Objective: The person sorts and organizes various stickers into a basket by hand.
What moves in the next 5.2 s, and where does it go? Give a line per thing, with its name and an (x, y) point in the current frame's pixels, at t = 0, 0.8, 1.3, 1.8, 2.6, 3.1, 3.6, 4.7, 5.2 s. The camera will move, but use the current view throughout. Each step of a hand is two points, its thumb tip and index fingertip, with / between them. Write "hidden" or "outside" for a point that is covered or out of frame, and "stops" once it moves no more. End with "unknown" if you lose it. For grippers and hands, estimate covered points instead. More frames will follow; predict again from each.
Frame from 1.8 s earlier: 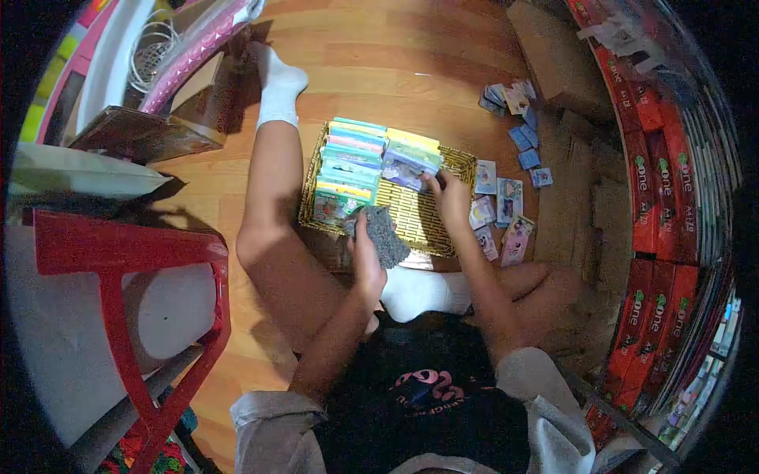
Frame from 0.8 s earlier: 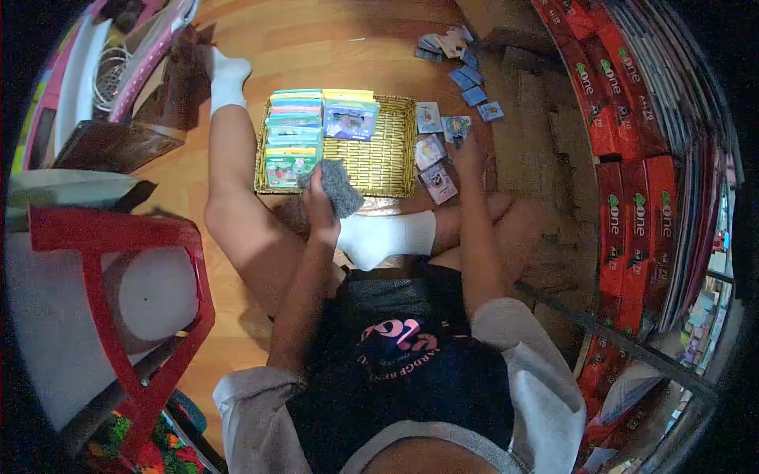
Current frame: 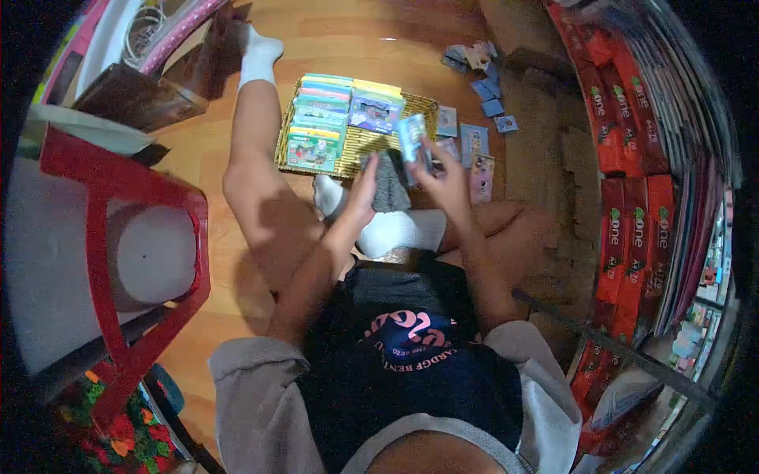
gray cleaning cloth: (390, 181) (355, 158) (364, 176) (370, 147) (369, 194) (371, 171) (374, 172) (379, 176) (378, 178)
light blue cartoon sticker pack: (414, 142) (378, 164) (396, 163) (370, 171) (371, 155) (422, 132) (366, 115) (373, 120) (373, 120)
left hand: (373, 154)/(391, 159) (334, 142)/(366, 137) (348, 146)/(378, 145) (348, 149)/(373, 142) (356, 149)/(380, 145) (349, 148)/(362, 146) (354, 150)/(365, 151) stops
right hand: (413, 165)/(423, 140) (380, 187)/(390, 162) (421, 157)/(401, 154) (368, 187)/(390, 152) (361, 175)/(393, 135) (442, 121)/(419, 118) (372, 122)/(378, 110) (483, 318)/(434, 304) (530, 371)/(496, 377)

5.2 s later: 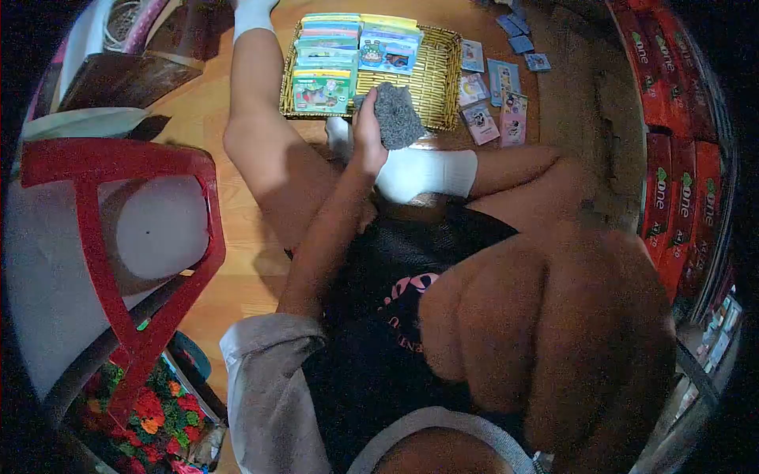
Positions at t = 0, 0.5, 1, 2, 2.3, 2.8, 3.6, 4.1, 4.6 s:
gray cleaning cloth: (397, 116) (397, 116) (396, 116) (397, 114) (399, 112) (401, 119) (367, 98) (389, 103) (401, 119)
blue sticker pack: (504, 79) (504, 79) (504, 79) (502, 75) (505, 71) (436, 89) (410, 109) (432, 89) (433, 105)
left hand: (371, 91)/(384, 88) (372, 90)/(384, 89) (371, 92)/(391, 88) (371, 89)/(389, 90) (374, 87)/(394, 86) (378, 94)/(394, 92) (326, 90)/(352, 70) (352, 81)/(381, 68) (390, 87)/(404, 87)
right hand: (602, 435)/(550, 421) (545, 380)/(525, 355) (548, 366)/(537, 315) (484, 80)/(512, 69) (488, 79)/(515, 66) (427, 101)/(444, 71) (408, 134)/(422, 97) (414, 108)/(447, 67) (443, 93)/(451, 75)

